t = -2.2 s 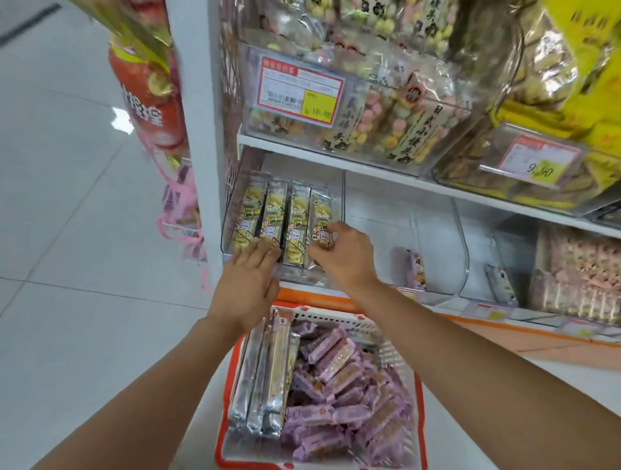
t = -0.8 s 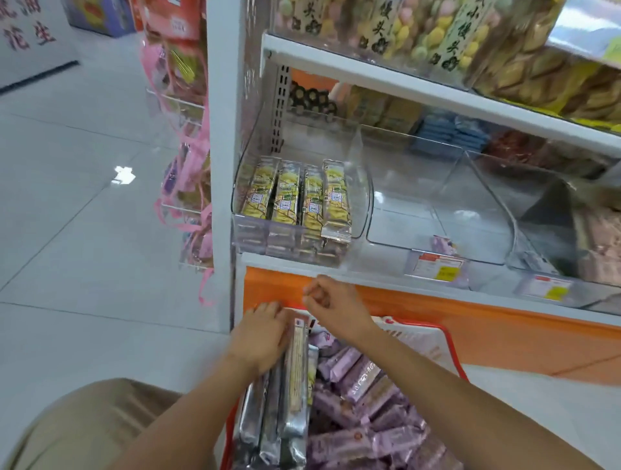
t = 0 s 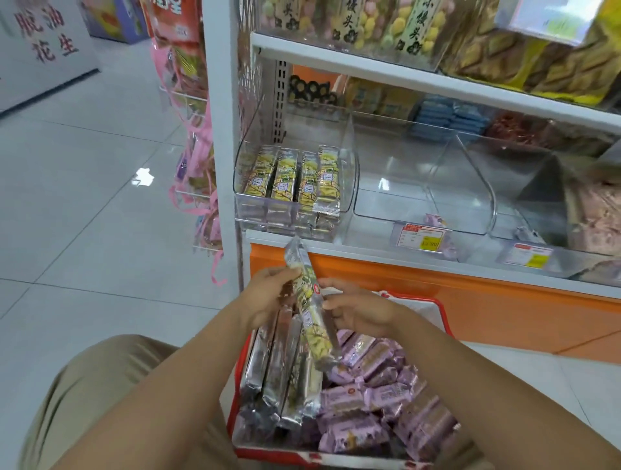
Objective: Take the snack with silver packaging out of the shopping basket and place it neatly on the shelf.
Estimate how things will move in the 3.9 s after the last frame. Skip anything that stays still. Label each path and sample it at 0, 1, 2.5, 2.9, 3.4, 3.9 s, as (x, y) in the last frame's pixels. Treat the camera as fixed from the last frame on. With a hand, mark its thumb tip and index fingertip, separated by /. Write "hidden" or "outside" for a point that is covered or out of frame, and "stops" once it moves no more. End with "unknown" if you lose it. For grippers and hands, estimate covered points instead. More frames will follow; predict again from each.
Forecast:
silver and yellow snack pack: (311, 305) (311, 166) (298, 167) stops
silver and yellow snack pack: hidden (304, 360) (304, 360) (312, 355) (309, 298) (298, 280)
left hand: (300, 272)/(303, 280) (270, 225)/(279, 200) (282, 323)/(282, 302) (281, 319)/(282, 302) (302, 260)/(298, 277) (256, 217)/(261, 252)
right hand: (316, 307)/(306, 289) (301, 166)/(320, 150) (314, 306)/(318, 298) (306, 341)/(322, 327) (314, 291)/(308, 278) (299, 295)/(302, 263)

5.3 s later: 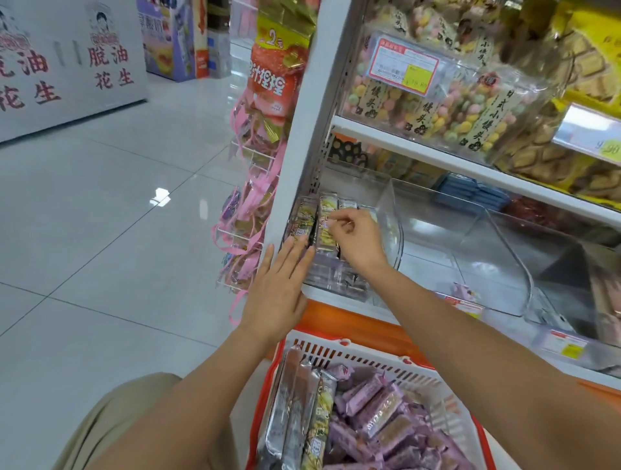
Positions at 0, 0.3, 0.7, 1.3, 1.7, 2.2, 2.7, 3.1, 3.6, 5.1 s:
silver and yellow snack pack: (301, 417) (301, 417) (297, 423) (316, 393) (320, 361) (353, 267) (314, 215) (310, 213) stops
silver and yellow snack pack: (319, 423) (319, 423) (319, 423) (319, 423) (319, 423) (319, 423) (319, 423) (319, 423) (319, 423) (312, 437)
left hand: (298, 289)/(309, 246) (296, 328)/(301, 313) (283, 370)/(290, 355) (298, 348)/(286, 371) (298, 324)/(309, 340) (292, 280)/(290, 252) (282, 281)/(284, 237) (288, 282)/(285, 234) (284, 288)/(289, 238) (297, 378)/(289, 346)
right hand: (330, 220)/(328, 218) (325, 281)/(322, 283) (285, 399)/(298, 393) (311, 393)/(316, 371) (315, 374)/(315, 329) (343, 280)/(349, 243) (301, 204)/(321, 192) (294, 205)/(311, 199) (303, 218)/(307, 210) (304, 406)/(328, 376)

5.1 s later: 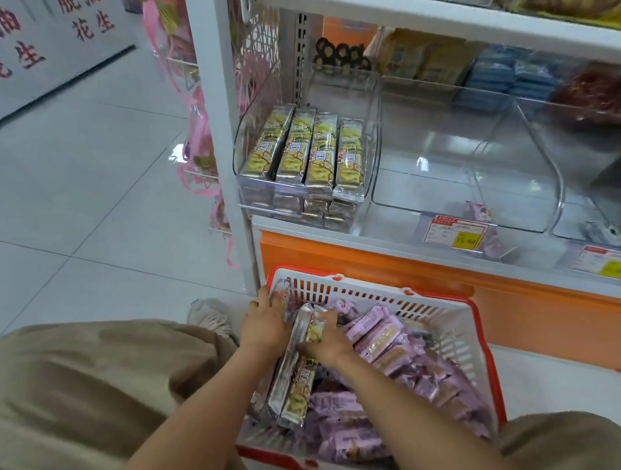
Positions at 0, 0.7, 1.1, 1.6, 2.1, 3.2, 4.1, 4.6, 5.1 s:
silver and yellow snack pack: (304, 368) (314, 310) (313, 317) (298, 239) (333, 131) (369, 133) (355, 146) stops
silver and yellow snack pack: (263, 342) (263, 342) (263, 342) (263, 342) (263, 342) (263, 342) (263, 342) (281, 341) (272, 314)
left hand: (286, 316)/(277, 286) (315, 291)/(318, 294) (313, 308)/(316, 296) (306, 272)/(285, 219) (335, 145)/(304, 134) (376, 159)/(347, 129) (291, 325)/(270, 306) (295, 331)/(283, 316) (280, 315)/(285, 286)
right hand: (295, 341)/(324, 312) (306, 288)/(318, 253) (315, 272)/(332, 231) (307, 205)/(335, 168) (372, 157)/(375, 124) (372, 164)/(378, 125) (326, 325)/(324, 305) (300, 317)/(298, 305) (304, 284)/(293, 265)

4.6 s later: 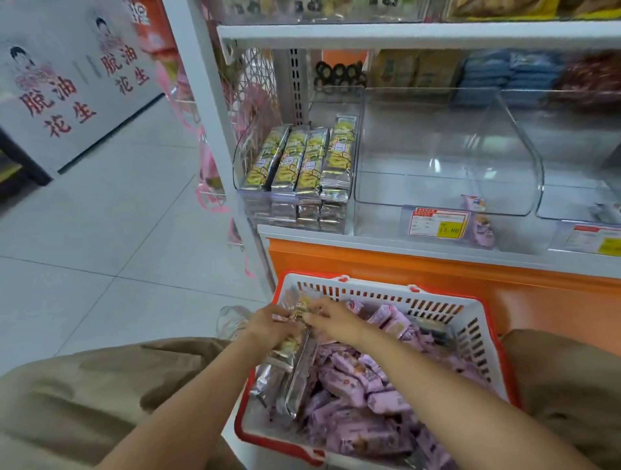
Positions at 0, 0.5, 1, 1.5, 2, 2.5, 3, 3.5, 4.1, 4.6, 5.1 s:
silver and yellow snack pack: (290, 339) (272, 308) (290, 169) (308, 146) (308, 151) (314, 151) (308, 146) stops
silver and yellow snack pack: (297, 378) (297, 378) (297, 378) (297, 378) (297, 378) (297, 378) (297, 378) (301, 360) (294, 310) (270, 246) (275, 141)
left hand: (300, 328)/(290, 315) (277, 308)/(282, 283) (296, 198)/(281, 160) (316, 157)/(293, 140) (315, 184)/(305, 153) (314, 182)/(302, 153) (287, 321)/(279, 304) (284, 340)/(276, 313) (278, 275)/(288, 284) (244, 222)/(267, 224) (240, 192)/(227, 160)
right hand: (305, 315)/(305, 306) (296, 279)/(285, 263) (345, 156)/(329, 140) (345, 162)/(344, 140) (345, 163)/(339, 148) (349, 159)/(340, 145) (318, 302)/(314, 287) (299, 336)/(313, 315) (289, 311)/(293, 264) (294, 304)/(290, 253) (267, 165)/(283, 139)

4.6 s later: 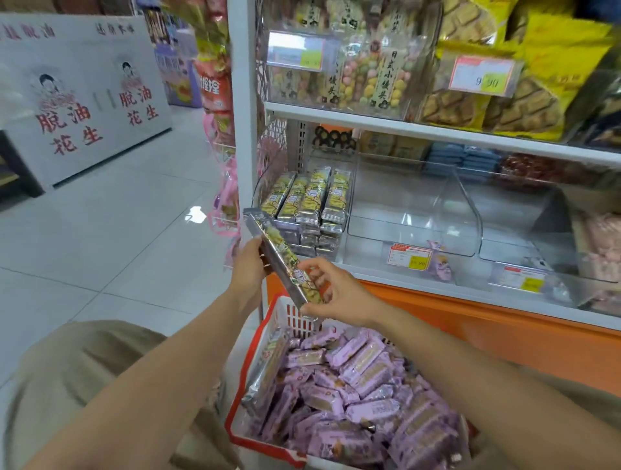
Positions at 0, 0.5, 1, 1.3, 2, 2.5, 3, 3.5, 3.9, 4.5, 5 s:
silver and yellow snack pack: (282, 260) (298, 185) (292, 194) (298, 192) (288, 196) (290, 188) stops
silver and yellow snack pack: (265, 373) (265, 373) (265, 373) (265, 373) (265, 373) (265, 373) (273, 359) (287, 321) (274, 287) (288, 210) (276, 188)
left hand: (260, 240)/(278, 244) (257, 218)/(249, 192) (259, 229)/(249, 189) (260, 231)/(247, 189) (264, 242)/(257, 207) (261, 319)/(260, 303) (256, 330)/(263, 321) (278, 292)/(281, 303) (264, 262)/(259, 268) (254, 202)/(258, 204) (254, 217)/(245, 192)
right hand: (298, 307)/(297, 267) (285, 198)/(298, 182) (272, 197)/(293, 201) (278, 193)/(302, 190) (283, 200)/(286, 192) (279, 330)/(284, 321) (266, 363)/(284, 336) (292, 322)/(286, 300) (273, 321)/(283, 285) (300, 226)/(304, 207) (272, 188)/(284, 179)

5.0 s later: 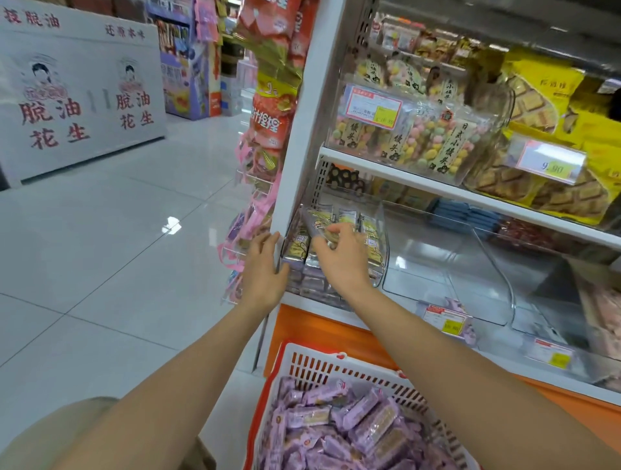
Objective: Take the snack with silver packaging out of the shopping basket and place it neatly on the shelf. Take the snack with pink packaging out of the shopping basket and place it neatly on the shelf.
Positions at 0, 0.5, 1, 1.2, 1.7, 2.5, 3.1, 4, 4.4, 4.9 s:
pink wrapped snack bar: hidden hidden hidden hidden hidden (365, 406) (394, 387) (467, 327) (468, 277) (443, 302)
left hand: (285, 260)/(277, 231) (285, 259)/(293, 235) (295, 255)/(293, 232) (293, 250)/(293, 229) (299, 273)/(303, 249) (345, 392)/(351, 351) (395, 396)/(391, 377) (421, 326)/(425, 315) (409, 318)/(413, 291) (397, 323)/(415, 291)
right hand: (316, 234)/(326, 224) (296, 239)/(310, 231) (315, 246)/(319, 227) (313, 260)/(322, 230) (345, 254)/(339, 239) (386, 403)/(389, 382) (392, 374)/(401, 379) (471, 348)/(480, 331) (470, 283)/(475, 273) (446, 307)/(454, 308)

